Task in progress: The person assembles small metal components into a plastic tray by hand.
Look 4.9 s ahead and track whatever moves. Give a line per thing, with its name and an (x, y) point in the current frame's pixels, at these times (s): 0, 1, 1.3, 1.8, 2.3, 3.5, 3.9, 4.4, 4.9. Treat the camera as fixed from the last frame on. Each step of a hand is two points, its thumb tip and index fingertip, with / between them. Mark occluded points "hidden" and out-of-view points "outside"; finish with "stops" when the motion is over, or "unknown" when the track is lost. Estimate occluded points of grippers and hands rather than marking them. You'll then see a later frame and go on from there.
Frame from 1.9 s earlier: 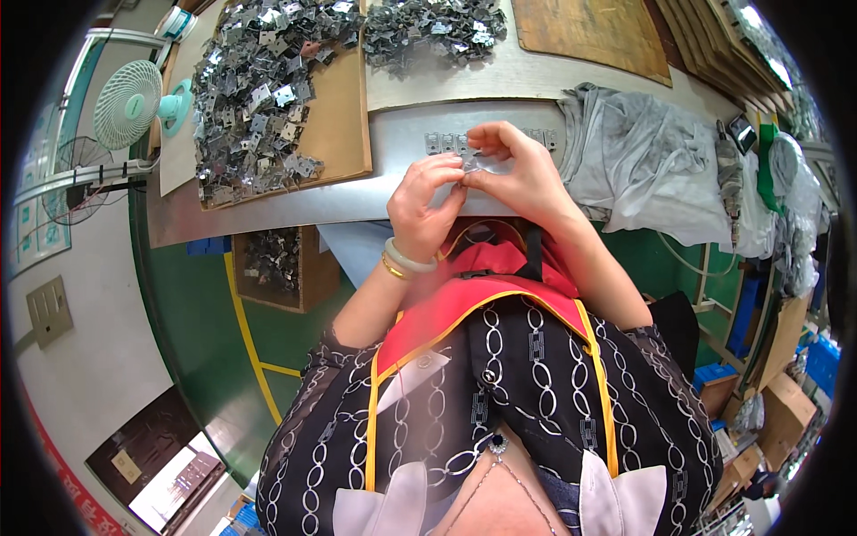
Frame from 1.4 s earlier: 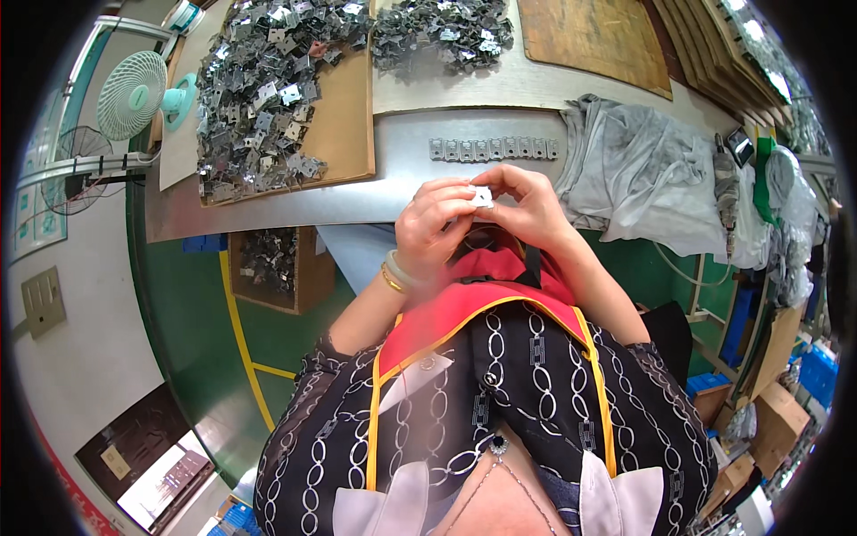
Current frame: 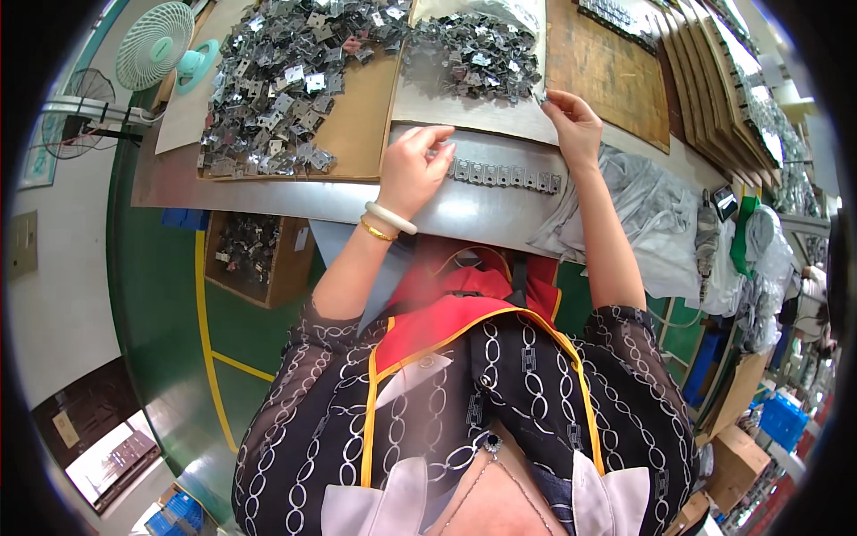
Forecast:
small dark metal insert: (541, 99) (490, 166) (493, 173) (502, 173) (502, 173) (483, 153) (483, 158) stops
square silver metal bracket: hidden hidden hidden hidden hidden (464, 156) (474, 165) (482, 164) (485, 165)
left hand: (453, 148)/(449, 134) (477, 171)/(481, 163) (475, 182)/(485, 173) (349, 94)/(345, 97) (363, 98)/(355, 97) (459, 169)/(458, 146) (474, 175)/(472, 158) (480, 175)/(476, 161) (481, 177)/(478, 163)
right hand: (545, 104)/(549, 93) (499, 173)/(501, 159) (495, 178)/(501, 163) (509, 174)/(521, 163) (511, 172)/(523, 165) (494, 155)/(517, 155) (488, 167)/(511, 167) stops

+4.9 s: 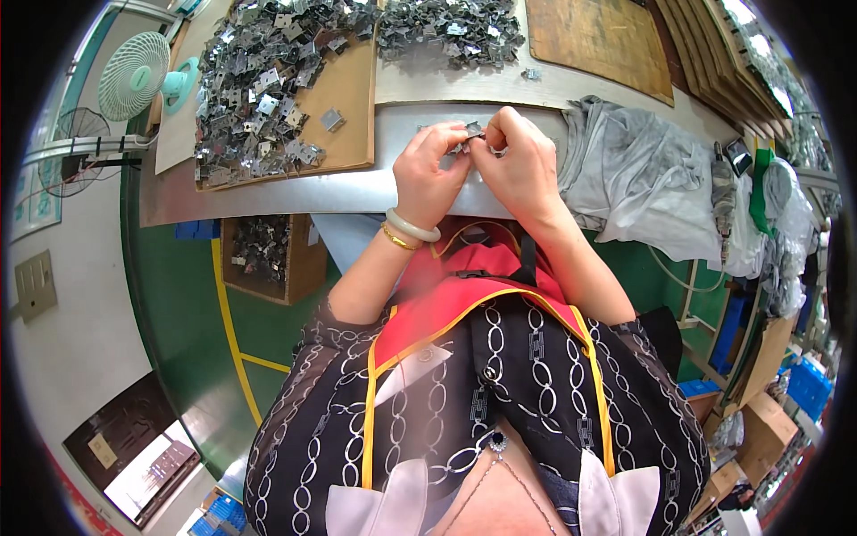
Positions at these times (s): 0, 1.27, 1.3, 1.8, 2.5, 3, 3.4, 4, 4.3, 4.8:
square silver metal bracket: (470, 135) (484, 191) (483, 191) (480, 196) (411, 136) stops
small metal insert: (530, 74) (530, 74) (530, 74) (530, 74) (530, 74) (503, 92) (473, 167) (468, 165) (470, 161) (479, 160)
left hand: (470, 149)/(464, 135) (471, 207)/(478, 195) (470, 209)/(477, 197) (468, 211)/(471, 199) (413, 127)/(402, 132) (410, 129)/(405, 110) (466, 173)/(464, 165) (458, 171)/(459, 167) (462, 169)/(460, 164) (469, 168)/(469, 163)
right hand: (479, 136)/(499, 137) (478, 200)/(481, 177) (478, 202)/(481, 178) (472, 206)/(476, 180) (541, 86)/(551, 70) (507, 90)/(502, 87) (485, 159)/(476, 155) (483, 168)/(482, 135) (486, 165)/(501, 154) (498, 162)/(519, 178)

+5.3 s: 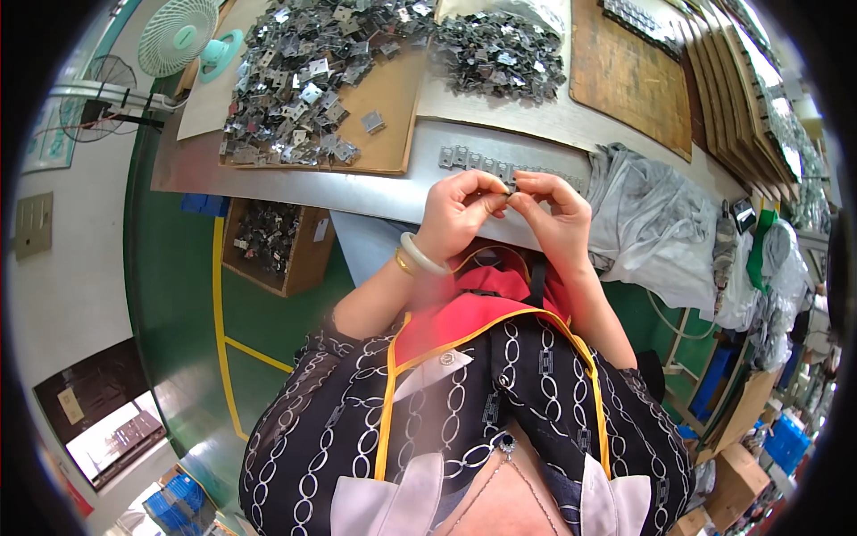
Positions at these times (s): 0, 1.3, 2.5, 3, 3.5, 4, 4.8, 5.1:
small metal insert: (510, 189) (516, 182) (499, 185) (495, 184) (518, 177) (520, 167) stops
square silver metal bracket: (372, 122) (372, 122) (372, 122) (372, 122) (377, 117) (478, 162) (503, 178) (506, 175)
left hand: (499, 196)/(501, 191) (467, 167)/(461, 158) (487, 191)/(489, 184) (481, 188)/(483, 172) (393, 117)/(392, 101) (487, 175)/(486, 148) (507, 190)/(501, 168) (505, 190)/(501, 172)
right hand: (518, 194)/(521, 183) (517, 186)/(522, 178) (506, 186)/(519, 171) (506, 189)/(521, 178) (522, 181)/(543, 174) (529, 166)/(551, 162) (517, 177)/(544, 175) (514, 179)/(539, 172)

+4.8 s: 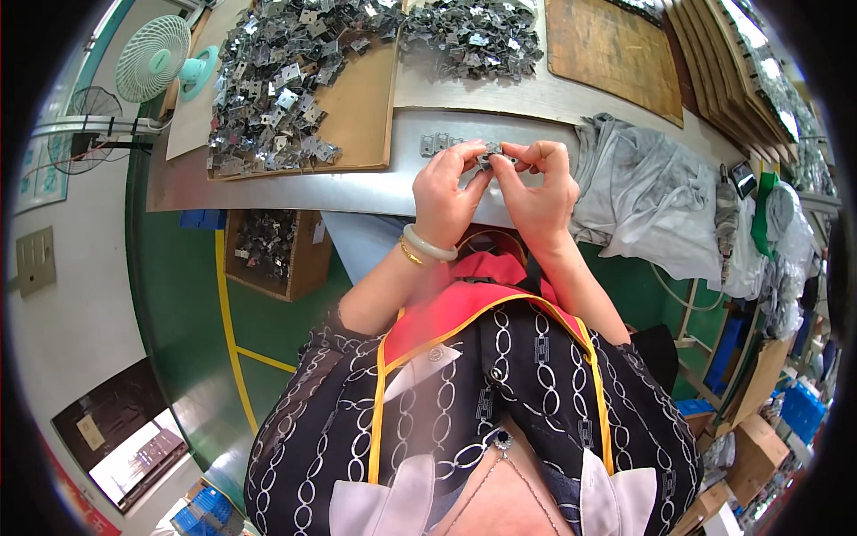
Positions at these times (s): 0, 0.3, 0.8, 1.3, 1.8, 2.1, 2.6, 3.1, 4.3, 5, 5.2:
square silver metal bracket: (483, 159) (487, 156) (499, 156) (508, 191) (494, 217) (416, 134) hidden hidden hidden hidden hidden
row of five metal clips: hidden hidden hidden hidden hidden hidden (449, 147) (450, 150) (438, 150) (438, 137) (483, 98)
row of five metal clips: hidden hidden hidden (539, 157) (539, 157) (539, 157) (539, 157) (549, 158) (546, 159) (548, 155) (565, 114)
left hand: (492, 172)/(482, 150) (489, 172)/(483, 155) (487, 176)/(488, 161) (496, 205)/(501, 196) (481, 221)/(491, 206) (426, 133)/(420, 118) (442, 152)/(429, 133) (446, 168)/(448, 138) (456, 166)/(453, 146) (460, 153)/(458, 132) (499, 115)/(497, 92)
right hand: (500, 157)/(527, 153) (496, 160)/(522, 150) (498, 165)/(516, 148) (498, 202)/(500, 178) (490, 230)/(489, 190) (526, 184)/(531, 151) (558, 172)/(561, 153) (577, 170)/(578, 155) (550, 175)/(553, 144) (526, 169)/(530, 143) (555, 131)/(558, 106)

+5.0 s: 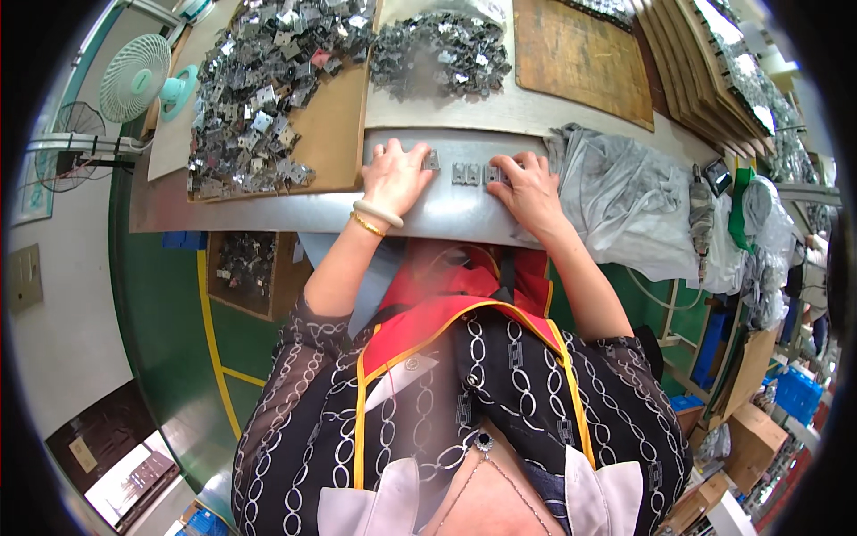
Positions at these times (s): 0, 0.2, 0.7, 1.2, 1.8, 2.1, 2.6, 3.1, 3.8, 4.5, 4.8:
row of five metal clips: (407, 159) (450, 119) (549, 66) (551, 66) (551, 66) (551, 66) (551, 66) (555, 62) (559, 29) (561, 23) (563, 15)
row of five metal clips: (514, 173) (529, 132) (596, 76) (604, 84) (604, 84) (604, 84) (604, 84) (599, 75) (603, 44) (605, 38) (601, 29)
left hand: (429, 175)/(426, 154) (465, 136)/(463, 113) (564, 83)/(562, 65) outside outside outside outside (561, 57)/(548, 32) (568, 45)/(561, 29) (546, 23)/(531, 5) (542, 12)/outside
right hand: (494, 187)/(497, 161) (521, 148)/(523, 123) (583, 85)/(587, 67) (623, 18)/(630, 23) (626, 0)/(618, 4) (624, 0)/(613, 5) (626, 1)/(620, 2) (597, 75)/(596, 49) (590, 47)/(592, 35) (616, 50)/(627, 49) (615, 39)/(622, 40)

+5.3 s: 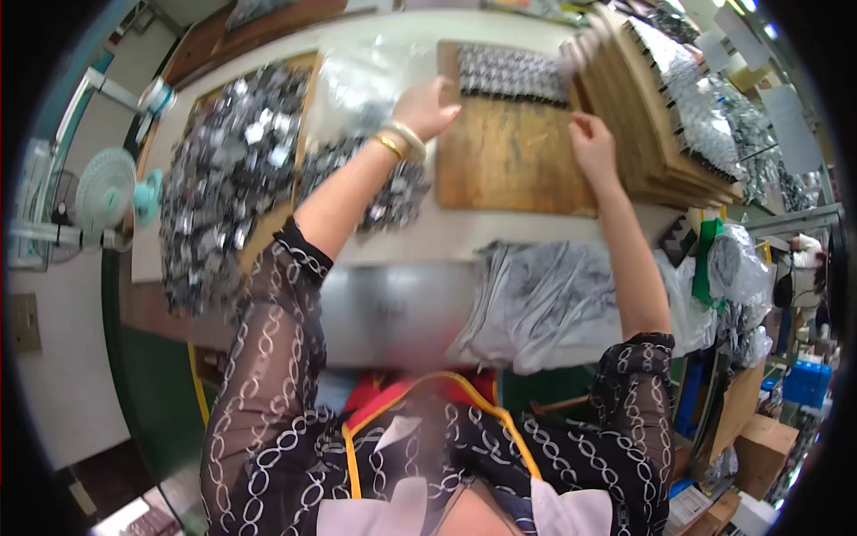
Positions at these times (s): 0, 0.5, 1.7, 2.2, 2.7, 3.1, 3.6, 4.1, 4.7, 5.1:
small metal insert: hidden hidden (391, 302) (377, 308) (375, 323) (385, 322) (396, 320) (401, 308) (398, 290) (375, 305)
square silver metal bracket: hidden hidden hidden hidden hidden hidden hidden (266, 257) (361, 307) (367, 311)
left hand: (460, 107)/(449, 85) (405, 314)/(402, 279) (379, 318)/(382, 296) (373, 319)/(373, 310) (372, 327)/(372, 319) (240, 259)/(242, 256) (255, 253)/(257, 237) (264, 265)/(265, 250) (367, 315)/(358, 300) (375, 319)/(364, 305)
right hand: (572, 124)/(576, 116) (456, 288)/(452, 276) (393, 295)/(387, 265) (390, 303)/(391, 286) (377, 331)/(366, 319) (390, 322)/(387, 306) (402, 319)/(401, 304) (406, 309)/(411, 292) (400, 289)/(421, 275) (382, 305)/(401, 297)

